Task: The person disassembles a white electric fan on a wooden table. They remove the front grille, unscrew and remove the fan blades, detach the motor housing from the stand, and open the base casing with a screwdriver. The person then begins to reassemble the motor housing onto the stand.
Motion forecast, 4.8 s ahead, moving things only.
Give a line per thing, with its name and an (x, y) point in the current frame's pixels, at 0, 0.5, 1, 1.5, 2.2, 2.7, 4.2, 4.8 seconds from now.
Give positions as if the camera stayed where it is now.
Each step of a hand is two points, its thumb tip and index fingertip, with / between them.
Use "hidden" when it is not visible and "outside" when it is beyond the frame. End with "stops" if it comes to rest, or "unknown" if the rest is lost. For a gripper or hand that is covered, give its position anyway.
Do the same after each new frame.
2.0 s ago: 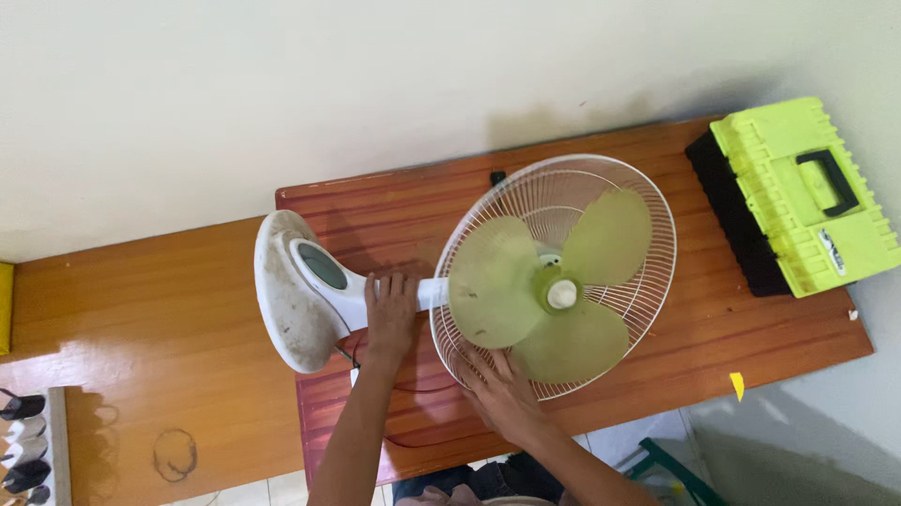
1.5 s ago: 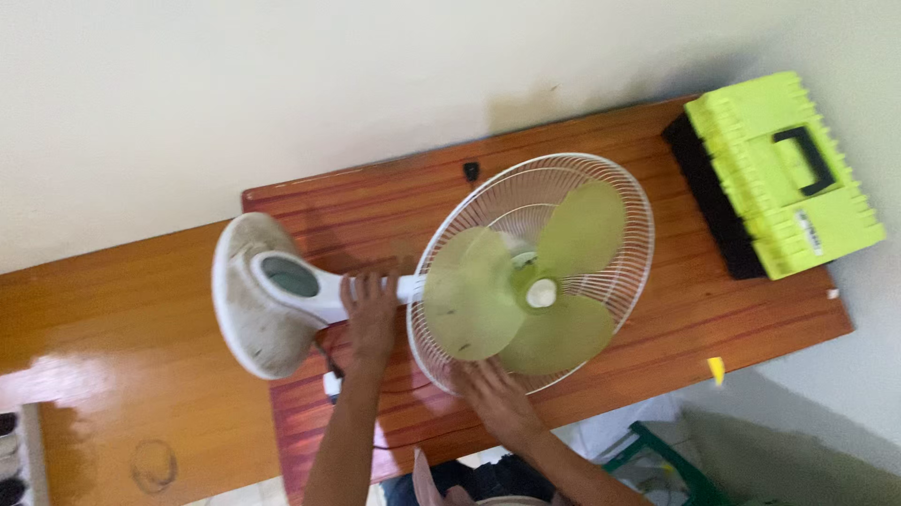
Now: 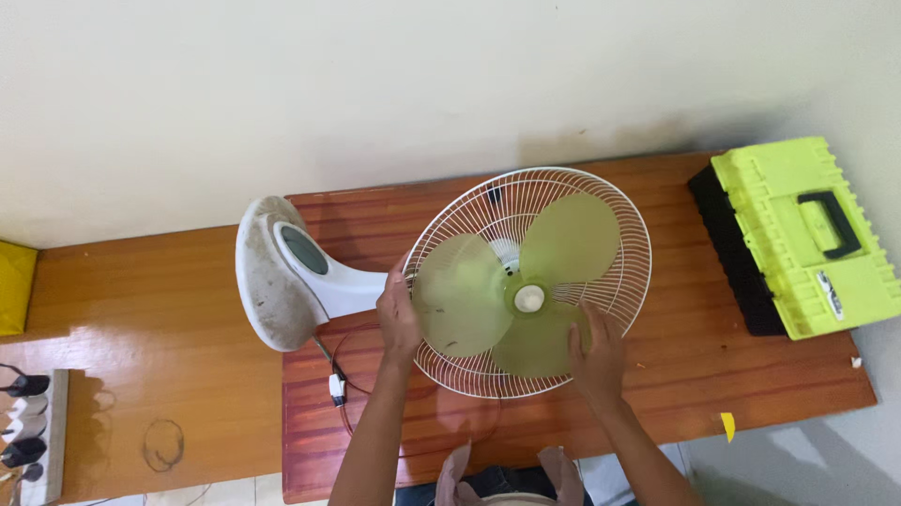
white electric fan with wire grille: (417, 291) (411, 288) (427, 284) (419, 287) (441, 289) (434, 291) stops
green three-blade fan propeller: (524, 295) (523, 295) (553, 308) (562, 298) (555, 293) (562, 287) (577, 284) (572, 286)
white round blade cap: (529, 298) (529, 298) (555, 307) (562, 303) (562, 298) (565, 288) (577, 290) (572, 295)
left hand: (397, 275)/(412, 254) (396, 275)/(405, 258) (504, 326)/(484, 297) (508, 326)/(507, 314) (284, 294)/(271, 293) (539, 381)/(539, 339) (485, 355)/(517, 342) (488, 349)/(517, 337)
right hand: (574, 326)/(583, 302) (538, 352)/(536, 327) (527, 309)/(547, 299) (522, 308)/(549, 301) (535, 294)/(551, 293) (541, 289)/(556, 308) (540, 300)/(561, 303) (540, 301)/(567, 296)

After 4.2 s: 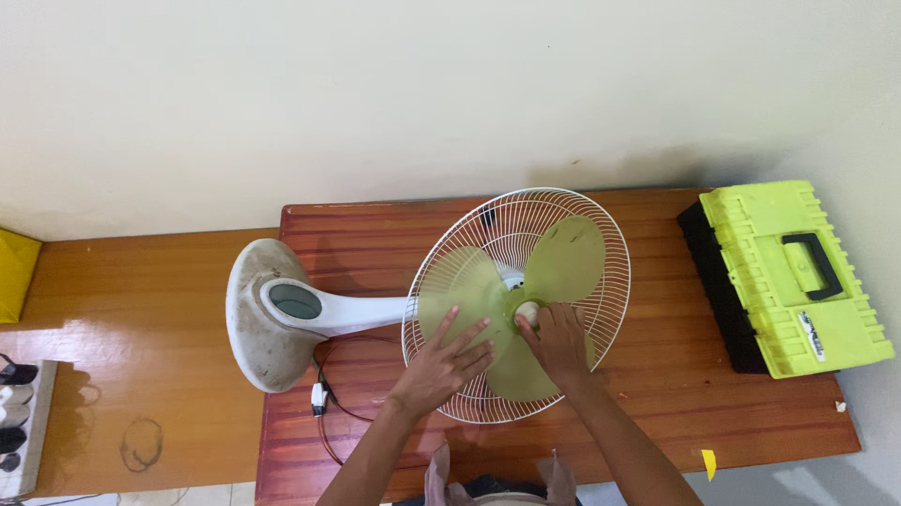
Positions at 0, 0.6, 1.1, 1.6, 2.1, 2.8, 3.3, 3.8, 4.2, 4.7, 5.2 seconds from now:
left hand: (460, 372)/(492, 361) (462, 366)/(491, 356) (482, 404)/(520, 377) (478, 329)/(466, 296) (472, 374)/(479, 336) (462, 365)/(478, 344) (464, 358)/(479, 343) (475, 346)/(460, 319) (475, 342)/(476, 297) stops
right hand: (517, 320)/(538, 324) (517, 321)/(543, 317) (520, 313)/(539, 318) (515, 317)/(538, 323) (527, 329)/(526, 305) (526, 331)/(516, 313) (521, 328)/(527, 306) (525, 331)/(526, 308) (524, 332)/(514, 314) (521, 338)/(516, 313) (515, 320)/(530, 301)

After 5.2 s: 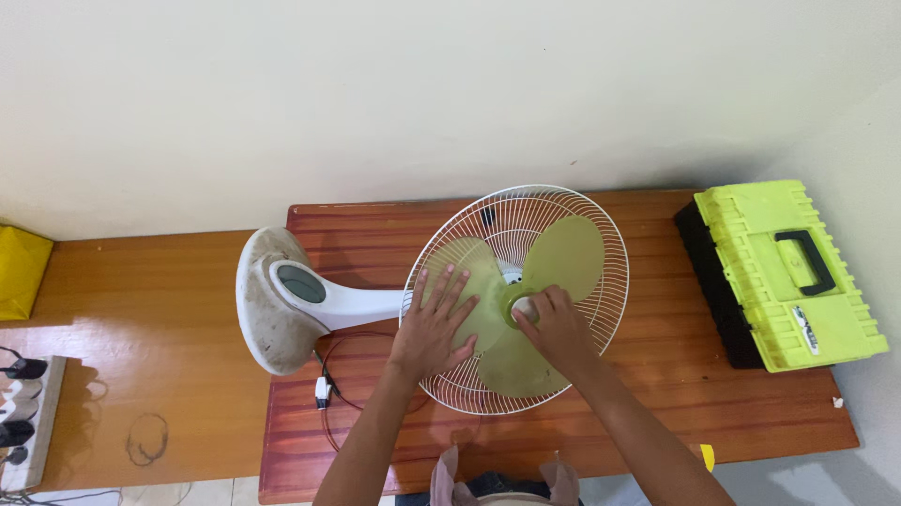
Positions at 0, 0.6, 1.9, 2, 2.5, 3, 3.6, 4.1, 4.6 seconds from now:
white round blade cap: (522, 309) (525, 310) (525, 312) (526, 313) (522, 314) (523, 312) (523, 312) (525, 314) (538, 318)
right hand: (517, 318)/(532, 299) (521, 321)/(532, 304) (552, 323)/(538, 307) (556, 319)/(544, 303) (530, 326)/(524, 310) (527, 334)/(522, 313) (525, 332)/(518, 311) (523, 332)/(526, 306) (536, 334)/(546, 310)

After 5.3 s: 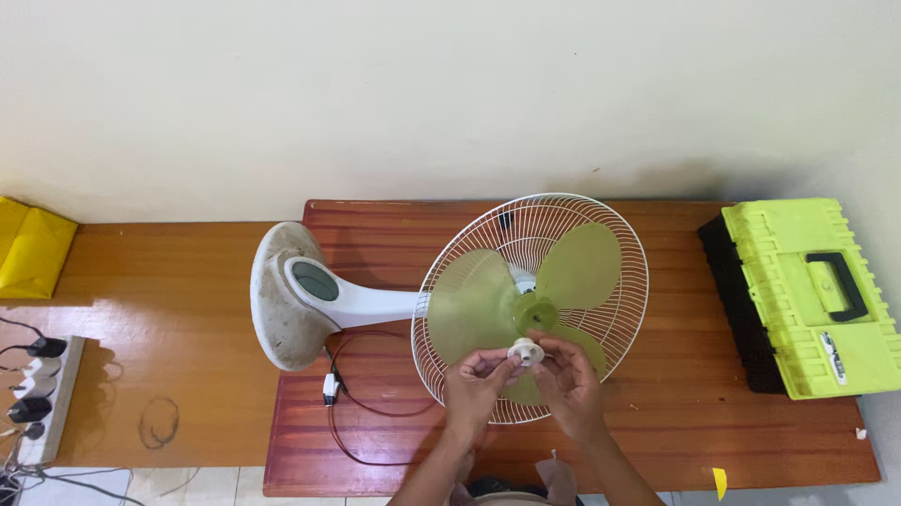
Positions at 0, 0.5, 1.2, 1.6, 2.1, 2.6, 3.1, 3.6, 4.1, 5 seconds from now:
green three-blade fan propeller: (535, 316) (535, 316) (535, 316) (535, 316) (535, 316) (535, 316) (536, 315) (535, 312) (536, 313) (602, 312)
white round blade cap: (525, 353) (539, 352) (595, 359) (605, 364) (665, 349) (672, 351) (667, 358) stops
left hand: (514, 361)/(514, 350) (513, 360)/(516, 350) (572, 376)/(571, 363) (601, 368)/(602, 359) (599, 391)/(603, 381) (548, 368)/(550, 353) (448, 323)/(443, 295) (445, 304)/(435, 275) (444, 304)/(442, 278) (507, 319)/(511, 297)
right hand: (539, 368)/(543, 343) (551, 356)/(551, 344) (609, 375)/(612, 366) (611, 381)/(619, 355) (667, 357)/(675, 349) (662, 344)/(681, 332) (567, 319)/(572, 306) (550, 315)/(556, 306) (553, 317)/(555, 309) (607, 295)/(591, 294)

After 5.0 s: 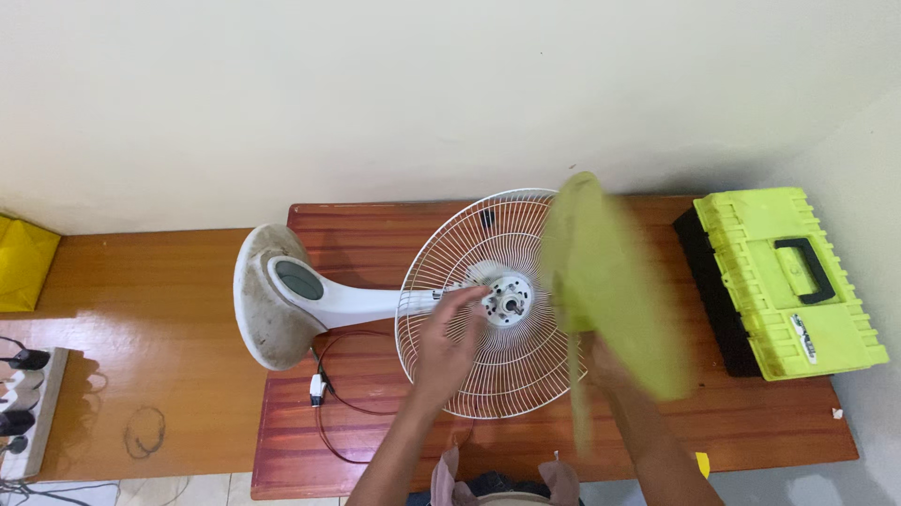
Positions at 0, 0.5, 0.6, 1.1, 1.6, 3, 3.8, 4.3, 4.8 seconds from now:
white electric fan with wire grille: (418, 301) (418, 301) (418, 301) (418, 301) (418, 301) (418, 301) (396, 302) stops
green three-blade fan propeller: (577, 302) (575, 309) (567, 310) (552, 303) (532, 292) (727, 235) (612, 248) (601, 261) (601, 261)
grille lock nut: (512, 304) (512, 304) (512, 304) (512, 304) (512, 304) (512, 304) (512, 304) (512, 304) (479, 314)
left hand: (484, 312)/(487, 291) (557, 351)/(525, 299) (571, 363)/(537, 295) (535, 365)/(529, 330) (470, 305)/(472, 287) (443, 319)/(404, 315) (370, 321)/(366, 315) (367, 325)/(366, 319) (372, 311)/(365, 294)
right hand: (581, 286)/(566, 285) (558, 335)/(539, 336) (554, 333)/(535, 335) (576, 314)/(562, 318) (575, 334)/(579, 315) (742, 313)/(740, 309) (640, 311)/(636, 307) (641, 326)/(652, 323) (464, 327)/(489, 300)

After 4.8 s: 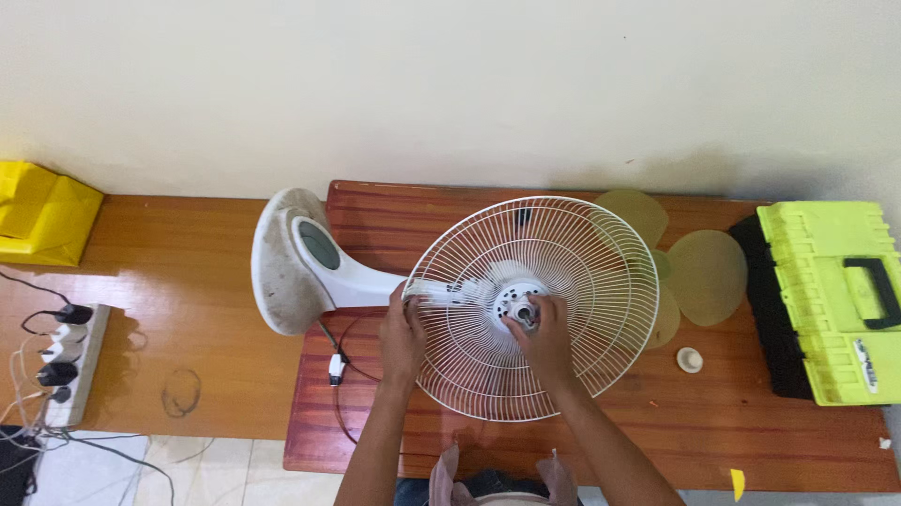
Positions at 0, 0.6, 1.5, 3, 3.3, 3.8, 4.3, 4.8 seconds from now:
right hand: (505, 322)/(533, 297) (523, 332)/(511, 306) (507, 320)/(538, 301) (524, 335)/(511, 309) (514, 327)/(540, 303) (514, 329)/(537, 299) (529, 330)/(537, 306) (520, 335)/(509, 328)

